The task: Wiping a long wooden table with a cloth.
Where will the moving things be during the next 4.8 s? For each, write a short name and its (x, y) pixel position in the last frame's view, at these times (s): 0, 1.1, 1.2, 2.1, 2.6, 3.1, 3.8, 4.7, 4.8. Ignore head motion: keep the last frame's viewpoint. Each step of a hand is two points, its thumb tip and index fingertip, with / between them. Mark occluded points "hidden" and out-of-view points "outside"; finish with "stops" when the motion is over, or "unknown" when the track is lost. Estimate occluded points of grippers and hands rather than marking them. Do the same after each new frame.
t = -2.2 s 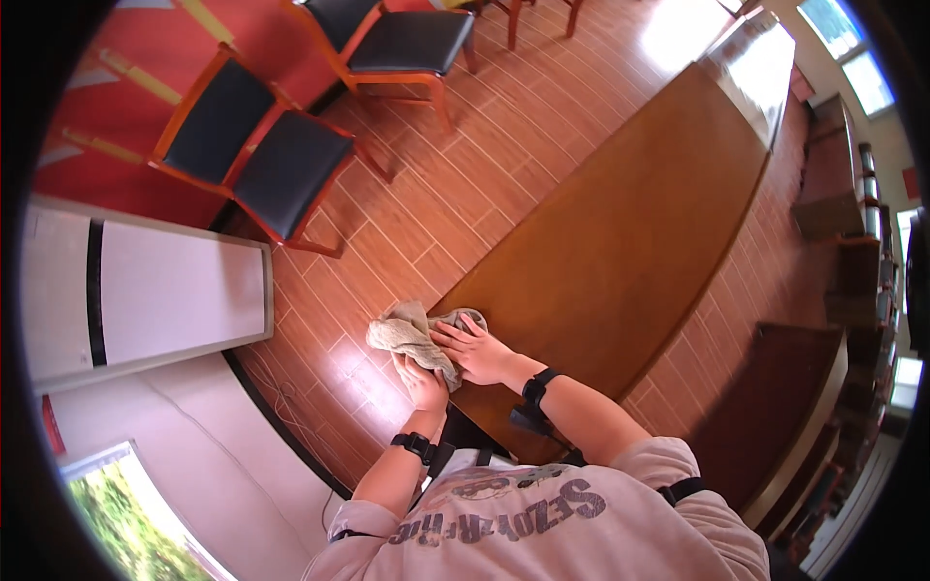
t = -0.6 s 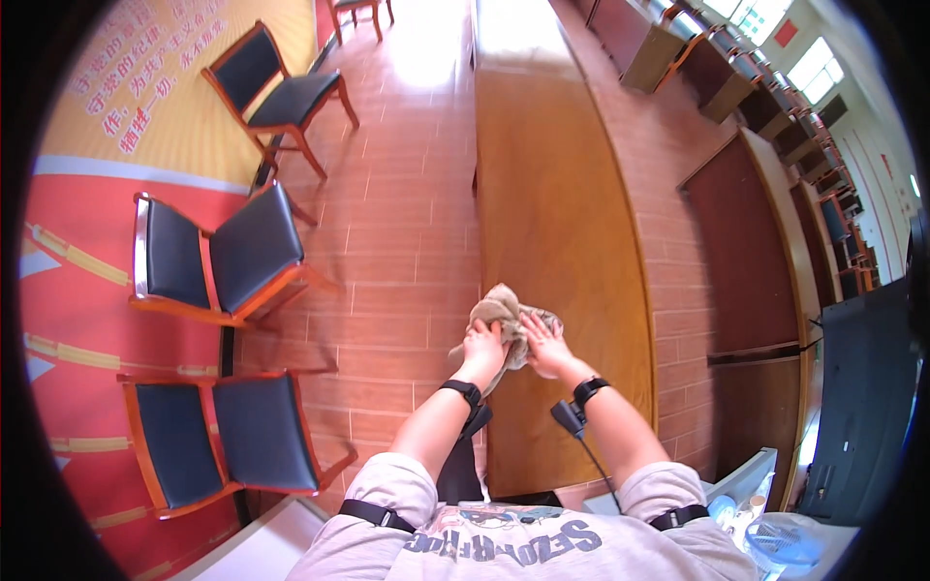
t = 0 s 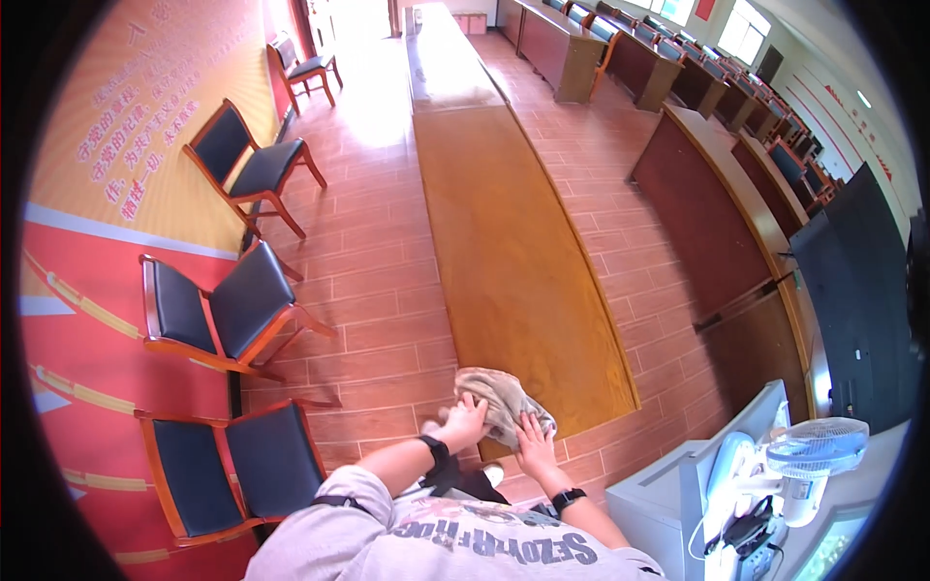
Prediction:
beige cloth: (501, 404) (457, 221) (452, 207) (438, 120) (429, 93) (424, 67) (415, 60) (456, 50) (457, 52)
left hand: (491, 425)/(482, 405) (440, 232)/(439, 220) (435, 218)/(433, 205) (426, 126)/(423, 123) (417, 96)/(415, 98) (415, 71)/(413, 71) (406, 66)/(405, 63) (455, 50)/(457, 49) (456, 53)/(459, 52)
right hand: (516, 445)/(515, 423) (443, 245)/(464, 229) (439, 227)/(458, 212) (429, 132)/(443, 125) (421, 101)/(431, 96) (417, 72)/(426, 68) (409, 61)/(417, 57) (447, 55)/(456, 52) (448, 58)/(458, 55)

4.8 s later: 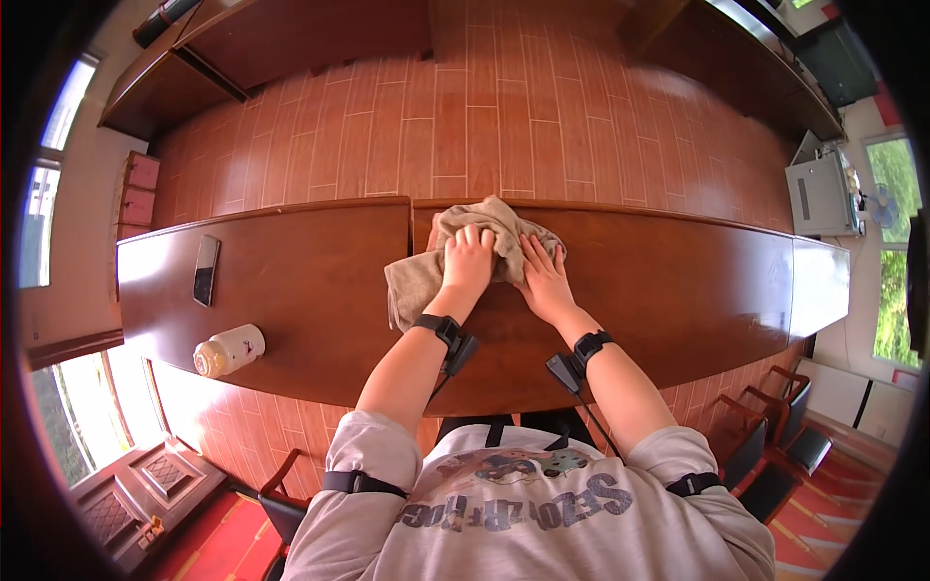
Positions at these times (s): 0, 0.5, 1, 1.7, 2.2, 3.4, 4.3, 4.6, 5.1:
beige cloth: (474, 250) (510, 337) (438, 320) (749, 286) (756, 261) (656, 250) (776, 263) (758, 266) (747, 263)
left hand: (488, 254)/(485, 244) (503, 393)/(519, 377) (446, 352)/(436, 320) (751, 315)/(763, 299) (756, 276)/(760, 256) (648, 279)/(641, 247) (777, 282)/(780, 258) (753, 293)/(755, 269) (740, 292)/(741, 270)
right hand: (520, 284)/(520, 253) (544, 403)/(548, 379) (485, 361)/(468, 345) (743, 332)/(754, 320) (759, 287)/(773, 274) (678, 269)/(676, 238) (780, 302)/(786, 288) (770, 300)/(772, 293) (767, 262)/(773, 247)

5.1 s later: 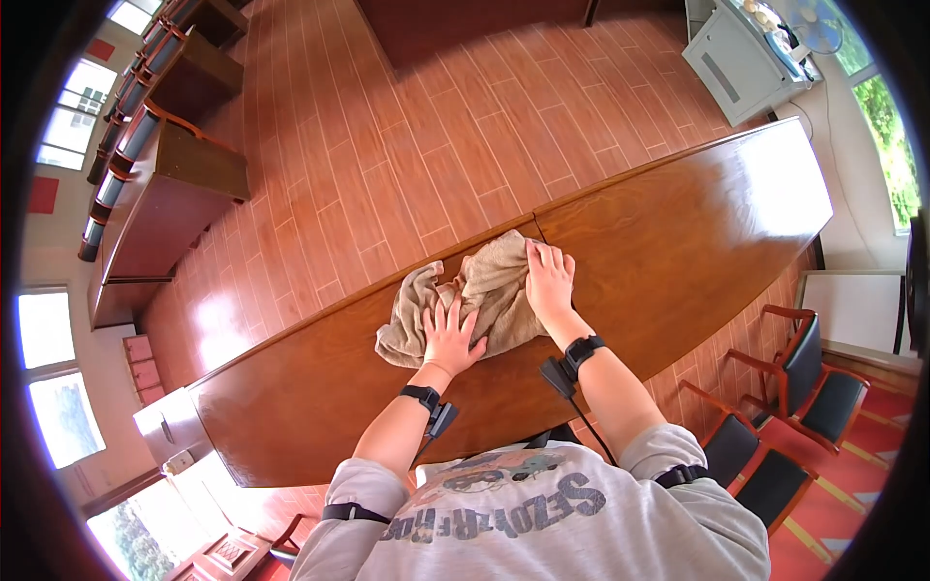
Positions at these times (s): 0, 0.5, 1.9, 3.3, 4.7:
beige cloth: (468, 302) (474, 294) (498, 291) (499, 283) (475, 297)
left hand: (482, 341)/(472, 310) (504, 328)/(494, 299) (525, 321)/(514, 301) (525, 308)/(515, 286) (504, 325)/(498, 304)
right hand: (530, 271)/(528, 243) (541, 245)/(539, 226) (565, 235)/(559, 221) (570, 225)/(563, 210) (546, 260)/(541, 234)

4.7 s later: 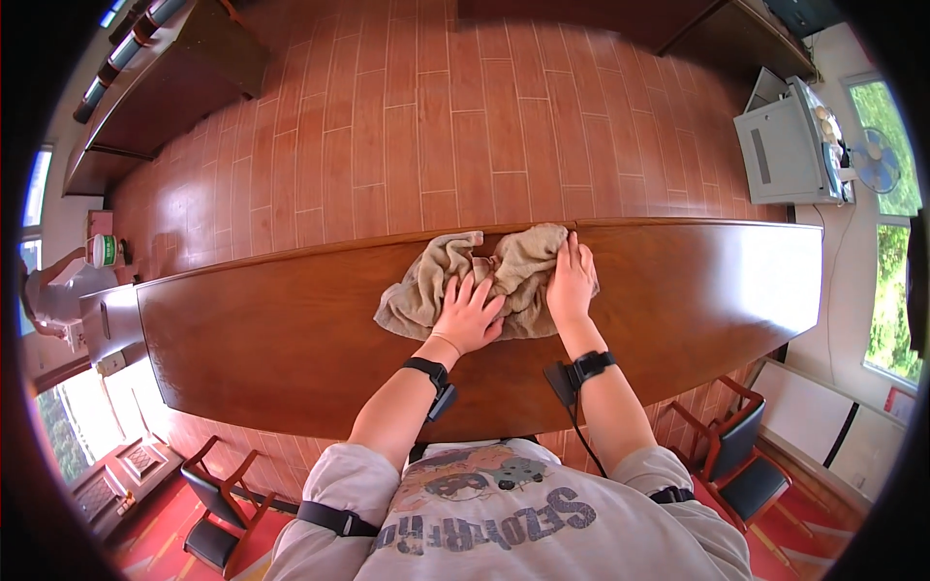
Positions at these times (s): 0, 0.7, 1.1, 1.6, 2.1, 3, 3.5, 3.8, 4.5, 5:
beige cloth: (478, 283) (472, 286) (475, 283) (479, 284) (478, 281) (472, 280) (313, 376) (315, 379) (313, 371) (337, 378)
left hand: (499, 321)/(500, 298) (486, 323)/(487, 300) (485, 321)/(487, 298) (485, 321)/(487, 297) (489, 321)/(490, 299) (472, 321)/(474, 291) (332, 398)/(310, 376) (334, 408)/(311, 381) (320, 401)/(316, 376) (342, 419)/(343, 389)
right hand: (561, 270)/(565, 243) (545, 263)/(542, 249) (544, 252)/(545, 237) (549, 249)/(549, 237) (557, 247)/(556, 235) (519, 273)/(537, 233) (361, 388)/(333, 343) (363, 394)/(329, 351) (381, 405)/(358, 372) (411, 406)/(386, 367)

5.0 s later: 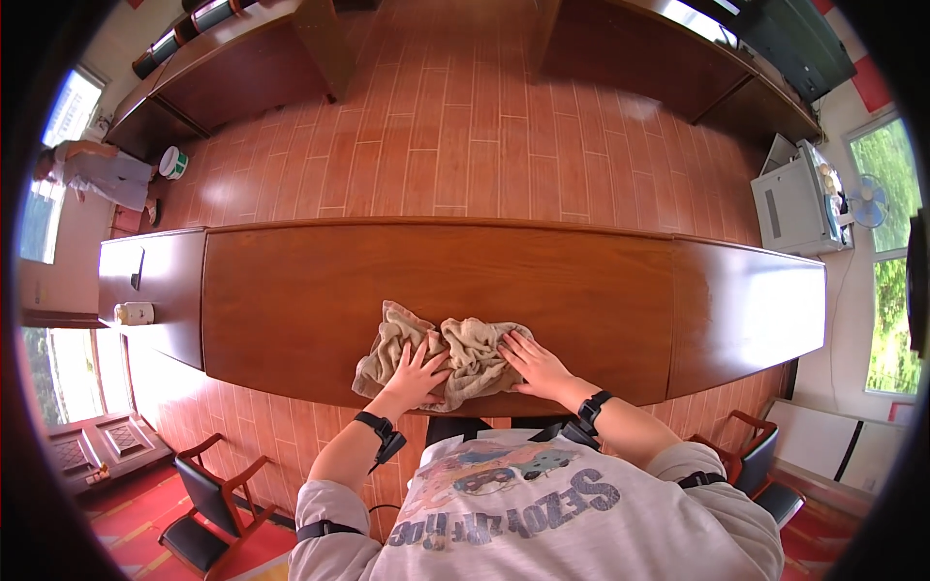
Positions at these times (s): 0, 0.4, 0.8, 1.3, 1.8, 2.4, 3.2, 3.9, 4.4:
beige cloth: (443, 357) (595, 310) (609, 276) (412, 297) (315, 348) (514, 357) (301, 286) (267, 359) (278, 279)
left hand: (434, 403)/(443, 372) (591, 351)/(609, 320) (608, 302)/(616, 272) (407, 319)/(395, 291) (328, 374)/(302, 355) (508, 395)/(527, 360) (301, 312)/(292, 280) (277, 382)/(263, 355) (290, 294)/(285, 259)
right hand: (519, 388)/(506, 344) (643, 348)/(655, 309) (648, 282)/(651, 254) (477, 297)/(457, 267) (357, 327)/(331, 307) (585, 412)/(580, 381) (357, 319)/(344, 280) (317, 383)/(298, 365) (324, 335)/(320, 305)

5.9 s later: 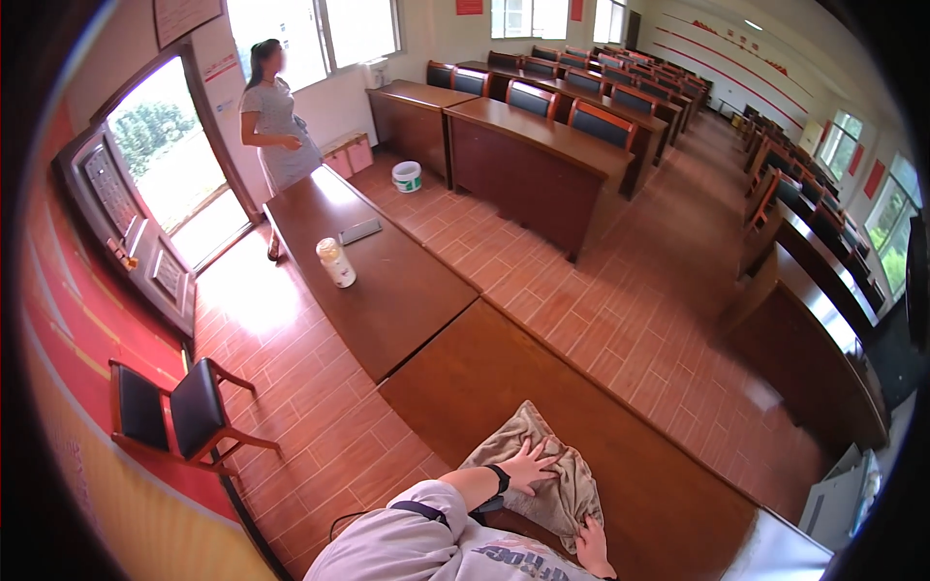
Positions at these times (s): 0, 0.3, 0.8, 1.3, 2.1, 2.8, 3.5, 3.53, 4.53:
beige cloth: (541, 474) (570, 493) (526, 462) (528, 464) (558, 454) (520, 458) (530, 465) stops
left hand: (531, 496)/(557, 475) (546, 505)/(577, 495) (484, 480)/(519, 453) (500, 485)/(524, 453) (534, 461)/(564, 447) (469, 452)/(491, 429) (494, 465)/(501, 427) stops
right hand: (576, 539)/(576, 530) (583, 561)/(593, 550) (564, 509)/(566, 489) (560, 511)/(563, 492) (560, 517)/(567, 500) (550, 508)/(560, 494) stops

